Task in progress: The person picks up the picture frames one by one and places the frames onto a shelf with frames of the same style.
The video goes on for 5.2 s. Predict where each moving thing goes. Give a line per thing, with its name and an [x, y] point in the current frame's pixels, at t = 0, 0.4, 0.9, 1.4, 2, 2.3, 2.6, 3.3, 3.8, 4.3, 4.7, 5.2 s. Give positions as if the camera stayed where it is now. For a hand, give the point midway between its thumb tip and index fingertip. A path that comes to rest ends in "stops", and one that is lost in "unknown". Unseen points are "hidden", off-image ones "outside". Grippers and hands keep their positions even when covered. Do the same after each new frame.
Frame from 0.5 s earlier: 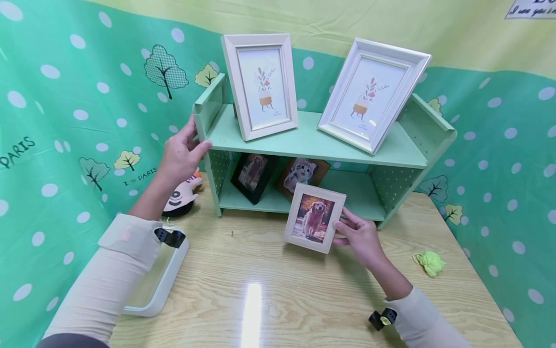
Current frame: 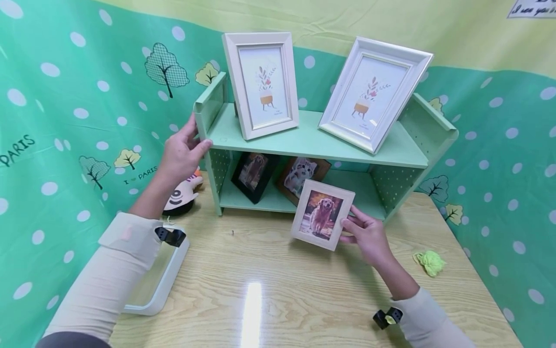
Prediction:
light wooden frame with dog photo: [322, 215] [329, 213] [336, 211] [340, 208] [344, 203] [345, 200] [346, 198] [347, 194] [347, 191] [349, 189] stops
right hand: [344, 212] [351, 211] [358, 210] [363, 207] [365, 204] [365, 202] [366, 200] [366, 194] [365, 191] [367, 189] [367, 187] [367, 184]

